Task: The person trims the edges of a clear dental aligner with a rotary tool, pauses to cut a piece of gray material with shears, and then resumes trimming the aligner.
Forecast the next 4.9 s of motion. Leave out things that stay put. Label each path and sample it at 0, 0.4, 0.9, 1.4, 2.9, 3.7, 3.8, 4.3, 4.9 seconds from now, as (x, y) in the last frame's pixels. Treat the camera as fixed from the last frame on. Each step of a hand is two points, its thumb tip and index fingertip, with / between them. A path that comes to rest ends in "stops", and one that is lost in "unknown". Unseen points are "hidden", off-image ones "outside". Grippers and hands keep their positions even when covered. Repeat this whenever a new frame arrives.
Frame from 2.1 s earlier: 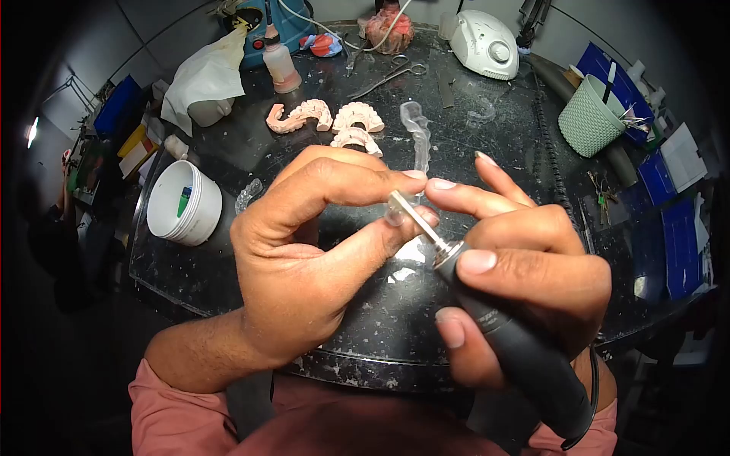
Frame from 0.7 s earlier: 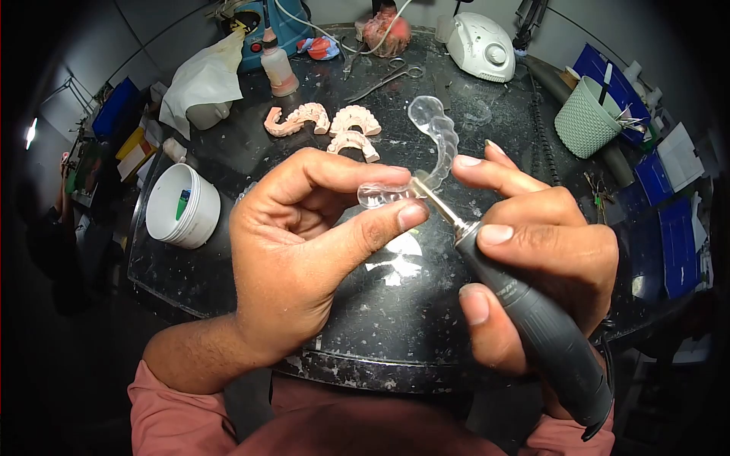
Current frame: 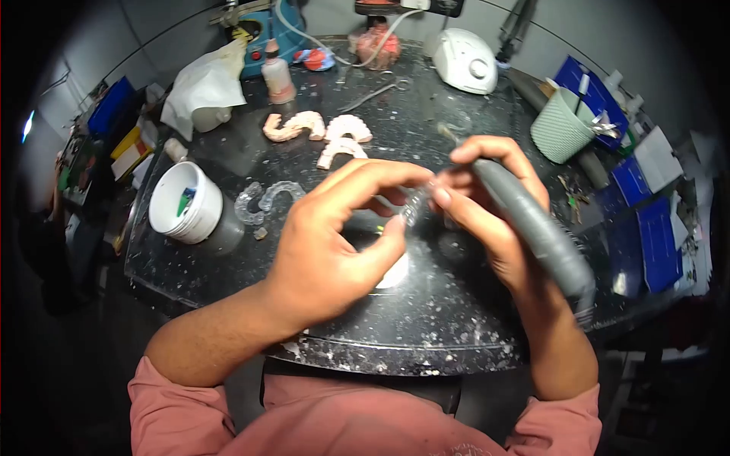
clear dental aligner: (416, 205) (411, 181) (413, 179) (452, 163) hidden (290, 247) stops
gray rotary tool handpiece: (530, 226) (516, 254) (519, 258) (529, 221) (565, 196) (555, 231) (614, 192) (525, 160) (524, 157)
small rolled sandpaper scrap: (435, 138) (448, 117) (464, 108) (483, 104) (442, 157) (424, 192) (422, 195) (415, 209) (415, 209)
left hand: (402, 224)/(421, 181) (401, 196)/(402, 179) (408, 203)/(407, 190) (297, 87)/(299, 153) (443, 173)/(459, 144) (412, 166)/(411, 197) (428, 181)/(429, 207) (430, 108)/(414, 101) (416, 43)/(415, 43)
right hand: (446, 195)/(458, 158) (439, 202)/(455, 164) (450, 192)/(468, 158) (472, 158)/(482, 136) (515, 163)/(481, 150) (514, 141)/(517, 122) (576, 127)/(567, 116) (512, 173)/(524, 186) (521, 156)/(546, 156)

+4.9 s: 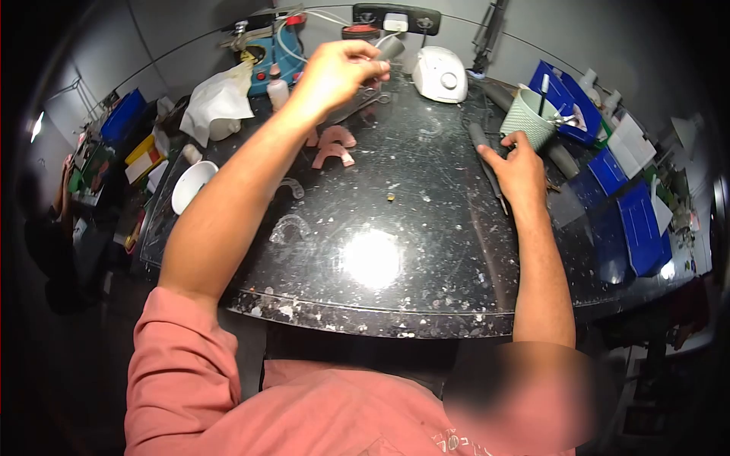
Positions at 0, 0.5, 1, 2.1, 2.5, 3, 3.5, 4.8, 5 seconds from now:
gray sandpaper sheet with yellow back: (387, 51) (297, 101) (283, 107) (333, 98) (335, 116) (326, 108) (326, 103) (337, 108) (338, 106)
metal scissors: (367, 105) (367, 105) (355, 105) (428, 126) (393, 140) (392, 130) (377, 169) (375, 179) (374, 180)
left hand: (385, 65)/(386, 65) (282, 109)/(299, 105) (275, 112)/(285, 104) (317, 102)/(336, 87) (332, 129)/(334, 122) (323, 116)/(327, 116) (316, 117)/(325, 112) (329, 121)/(334, 116) (330, 124)/(334, 114)
right hand: (483, 151)/(509, 150) (396, 139)/(394, 127) (368, 107)/(366, 98) (443, 135)/(411, 107) (408, 169)/(378, 131) (382, 160)/(371, 136) (343, 230)/(375, 190) unknown

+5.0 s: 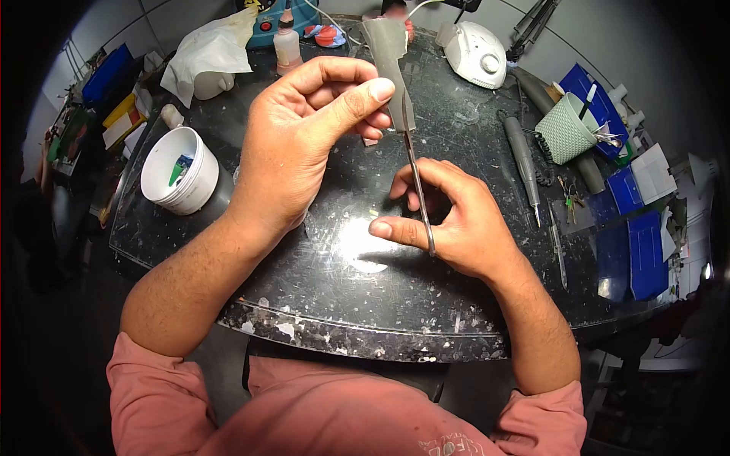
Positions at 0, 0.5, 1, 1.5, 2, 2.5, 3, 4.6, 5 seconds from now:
gray sandpaper sheet with yellow back: (392, 68) (387, 65) (399, 70) (390, 64) (389, 64) (400, 70) (393, 76) (396, 95) (366, 77)
metal scissors: (416, 174) (416, 169) (418, 178) (415, 171) (416, 162) (420, 168) (418, 165) (419, 172) (423, 200)
left hand: (379, 91)/(381, 79) (373, 87)/(381, 74) (385, 94)/(387, 80) (380, 89)/(381, 78) (375, 86)/(381, 76) (384, 95)/(389, 89) (383, 90)/(385, 96) (387, 110)/(387, 113) (343, 67)/(359, 88)
right hand: (374, 239)/(408, 203) (375, 233)/(412, 210) (372, 263)/(414, 214) (373, 245)/(417, 220) (379, 227)/(418, 222) (379, 239)/(428, 223) (382, 232)/(429, 222) (381, 233)/(422, 221) (434, 308)/(433, 262)

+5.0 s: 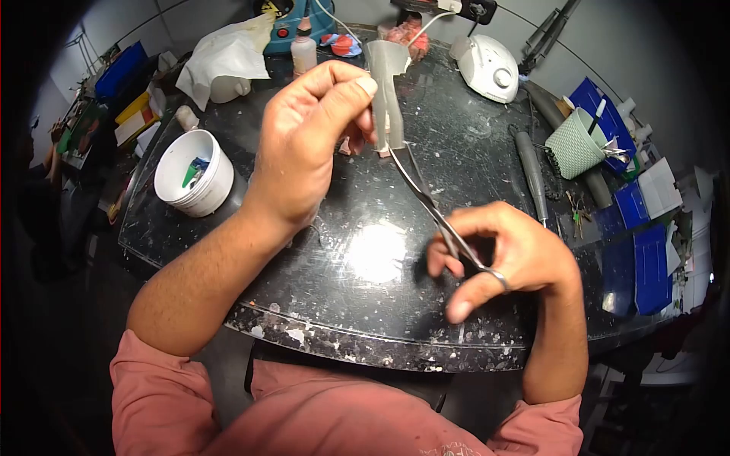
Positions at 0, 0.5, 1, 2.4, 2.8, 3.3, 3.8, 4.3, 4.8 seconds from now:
gray sandpaper sheet with yellow back: (387, 91) (399, 142) (397, 146) (388, 144) (392, 107) (441, 154) (416, 135) (361, 93) (361, 93)
metal scissors: (437, 213) (449, 206) (443, 207) (441, 203) (442, 213) (523, 147) (494, 146) (514, 144) (503, 142)
left hand: (366, 80)/(380, 102) (376, 124)/(380, 152) (373, 127)/(368, 148) (363, 117)/(378, 145) (363, 90)/(377, 115) (429, 169)/(426, 166) (409, 139)/(414, 152) (431, 153)/(422, 100) (427, 156)/(425, 152)
right hand: (445, 319)/(444, 274) (457, 304)/(470, 275) (448, 300)/(478, 274) (443, 293)/(483, 269) (454, 308)/(455, 268) (452, 193)/(450, 179) (444, 198)/(446, 192) (458, 179)/(457, 174) (437, 193)/(446, 171)

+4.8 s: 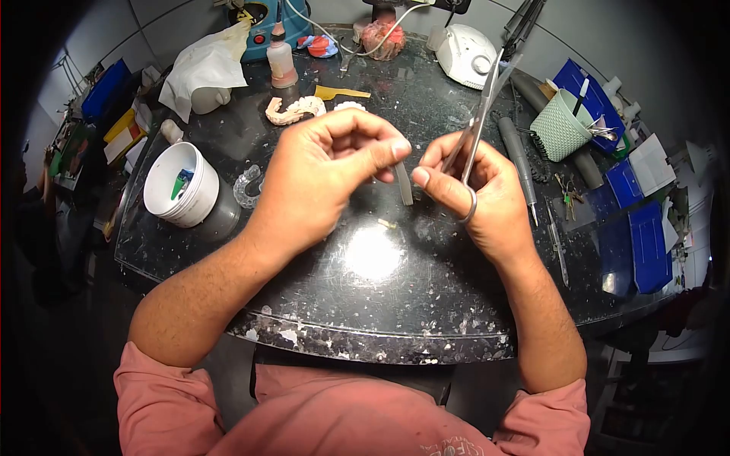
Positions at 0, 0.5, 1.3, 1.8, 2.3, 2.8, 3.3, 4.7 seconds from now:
metal scissors: (477, 128) (424, 220) (428, 223) (414, 224) (436, 243) (389, 216) stops
narrow gray sandpaper strip: (403, 180) (382, 137) hidden hidden hidden hidden (408, 156) (424, 158)
left hand: (400, 149)/(400, 145) (367, 107)/(374, 94) (406, 190)/(415, 179) (376, 198)/(396, 160) (396, 226)/(420, 169) (395, 153)/(405, 104) (401, 157)/(412, 132) (403, 160)/(410, 147)
right hand: (414, 185)/(423, 162) (450, 263)/(422, 176) (398, 265)/(400, 193) (396, 253)/(396, 180) (436, 288)/(412, 206) (402, 197)/(406, 186) (419, 176)/(415, 160) (436, 165)/(440, 152)

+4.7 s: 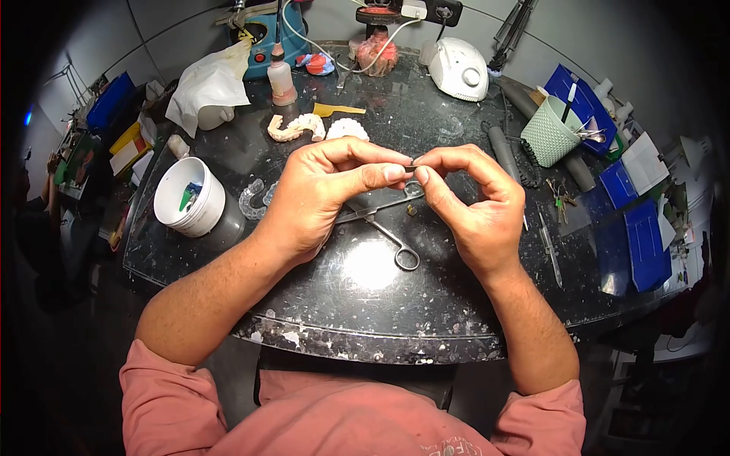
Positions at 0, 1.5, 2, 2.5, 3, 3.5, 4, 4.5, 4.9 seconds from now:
gray rotary tool handpiece: (504, 156) (504, 156) (504, 156) (504, 156) (508, 170) (511, 183) (499, 149) (430, 192) (431, 197)
narrow gray sandpaper strip: (411, 170) (406, 171) (406, 172) (403, 175) (485, 133) (588, 122) (558, 110) (503, 79) (458, 87)
left hand: (391, 172)/(399, 160) (394, 179)/(401, 162) (393, 176)/(396, 164) (391, 178)/(389, 152) (471, 124)/(483, 118) (503, 190)/(528, 186) (513, 127)/(514, 95) (438, 117)/(469, 167) (426, 116)/(449, 189)
right hand: (422, 176)/(425, 164) (415, 177)/(417, 165) (414, 183)/(415, 172) (414, 184)/(414, 174) (500, 146)/(493, 128) (595, 124)/(591, 120) (567, 114)/(564, 106) (517, 98)/(512, 80) (486, 99)/(470, 79)

